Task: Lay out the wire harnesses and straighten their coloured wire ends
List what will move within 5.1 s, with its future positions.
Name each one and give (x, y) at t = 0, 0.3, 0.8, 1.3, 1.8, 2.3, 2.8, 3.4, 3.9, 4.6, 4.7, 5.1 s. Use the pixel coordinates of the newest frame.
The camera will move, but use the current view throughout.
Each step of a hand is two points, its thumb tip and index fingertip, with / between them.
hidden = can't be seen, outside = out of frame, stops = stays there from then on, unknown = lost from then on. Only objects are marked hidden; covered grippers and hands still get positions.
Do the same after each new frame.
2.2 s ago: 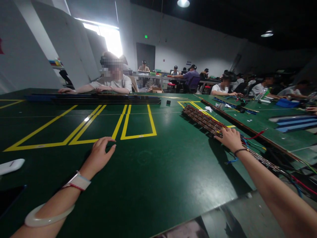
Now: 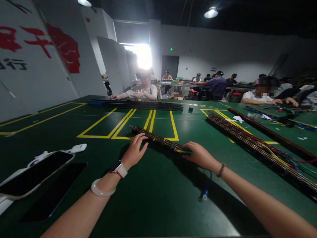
short black wire harness strip: (161, 141) (134, 146) (139, 147) (138, 146) (137, 147) (136, 147) (138, 148) stops
left hand: (146, 144)/(148, 138) (148, 146)/(149, 140) (148, 146)/(147, 144) (144, 144)/(143, 142) (142, 144)/(141, 141) (142, 143)/(141, 142) (141, 143)/(140, 143) (170, 156)/(172, 155) (184, 154)/(189, 158) (182, 155)/(187, 158) stops
right hand: (184, 156)/(182, 150) (160, 157)/(158, 150) (189, 143)/(197, 128) (182, 159)/(184, 153) (182, 159)/(182, 158) (179, 164)/(179, 159) (183, 165)/(182, 163) (184, 158)/(184, 162) (186, 159)/(183, 160) (186, 160)/(190, 160) (185, 166)/(190, 165) (189, 156)/(193, 160)

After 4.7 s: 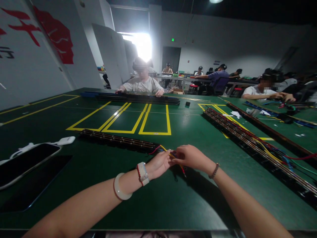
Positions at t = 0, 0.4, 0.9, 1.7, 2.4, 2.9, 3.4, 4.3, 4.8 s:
left hand: (172, 151)/(175, 152) (172, 150)/(175, 153) (170, 151)/(173, 155) (170, 150)/(174, 150) (172, 155)/(175, 155) (174, 155)/(176, 153) (172, 153)/(173, 155) (164, 147)/(157, 148) (165, 147)/(159, 138)
right hand: (173, 161)/(179, 160) (178, 151)/(182, 155) (176, 146)/(180, 147) (171, 161)/(168, 158) (156, 140)/(158, 139) (161, 136)/(160, 133) (174, 148)/(173, 147) stops

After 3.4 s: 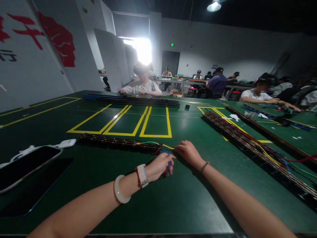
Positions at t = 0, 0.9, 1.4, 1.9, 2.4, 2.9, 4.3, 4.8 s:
left hand: (173, 156)/(175, 157) (165, 150)/(159, 151) (166, 149)/(161, 140) (168, 152)/(168, 148) (172, 154)/(167, 160) (173, 150)/(178, 156) (171, 150)/(176, 155) (170, 150)/(172, 158)
right hand: (175, 150)/(174, 150) (175, 149)/(174, 149) (175, 149)/(174, 149) (175, 148)/(174, 149) (171, 158)/(173, 154) (172, 156)/(174, 153) (176, 154)/(183, 162) (177, 146)/(182, 149)

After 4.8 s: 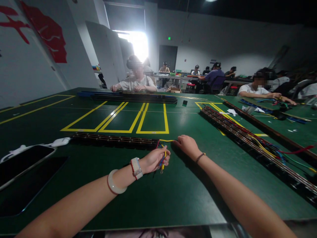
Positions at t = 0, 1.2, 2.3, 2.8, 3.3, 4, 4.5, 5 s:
short black wire harness strip: (114, 141) (113, 140) (113, 140) (112, 138) (114, 140) (115, 140) (112, 138) (139, 120)
left hand: (167, 146)/(169, 154) (168, 152)/(175, 152) (171, 157)/(177, 157) (172, 153)/(173, 153) (167, 154)/(161, 157) (173, 166)/(170, 169) (174, 167)/(168, 167) (174, 169)/(167, 168)
right hand: (174, 142)/(179, 145) (170, 143)/(165, 142) (152, 140)/(148, 135) (175, 142)/(172, 139) (176, 145)/(173, 144) (157, 150)/(159, 140) (154, 140)/(158, 135) (169, 121)/(171, 116)

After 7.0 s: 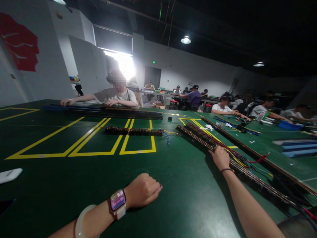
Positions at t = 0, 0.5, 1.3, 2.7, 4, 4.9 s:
long black wire harness strip: (218, 153) (204, 151) (142, 159) (115, 158) (89, 162) (88, 163)
left hand: (159, 189)/(154, 193) (160, 189)/(154, 193) (162, 193)/(154, 195) (163, 179)/(160, 194) (154, 173)/(157, 174) (155, 168)/(161, 175)
right hand: (210, 150)/(216, 150) (199, 148)/(204, 147) (138, 161)/(144, 156) (178, 161)/(183, 162) (156, 178)/(153, 175) (159, 172)/(165, 176)

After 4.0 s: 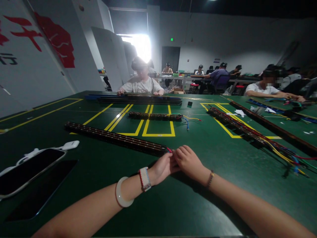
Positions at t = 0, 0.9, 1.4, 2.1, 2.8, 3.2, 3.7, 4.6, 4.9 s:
long black wire harness strip: (117, 139) (117, 139) (115, 138) (115, 138) (117, 138) (116, 137) (115, 138) (142, 130) (156, 125)
left hand: (174, 155)/(177, 156) (174, 151)/(181, 158) (173, 152)/(176, 160) (175, 152)/(180, 155) (175, 158)/(168, 168) (176, 158)/(170, 167) (187, 180)/(181, 184) (187, 189)/(178, 190) (186, 188)/(177, 189)
right hand: (176, 159)/(172, 156) (178, 155)/(184, 159) (177, 146)/(184, 149) (180, 152)/(183, 151) (180, 149)/(180, 148) (181, 148)/(180, 146) (171, 149)/(171, 143) (186, 129)/(191, 127) (198, 125)/(201, 122)

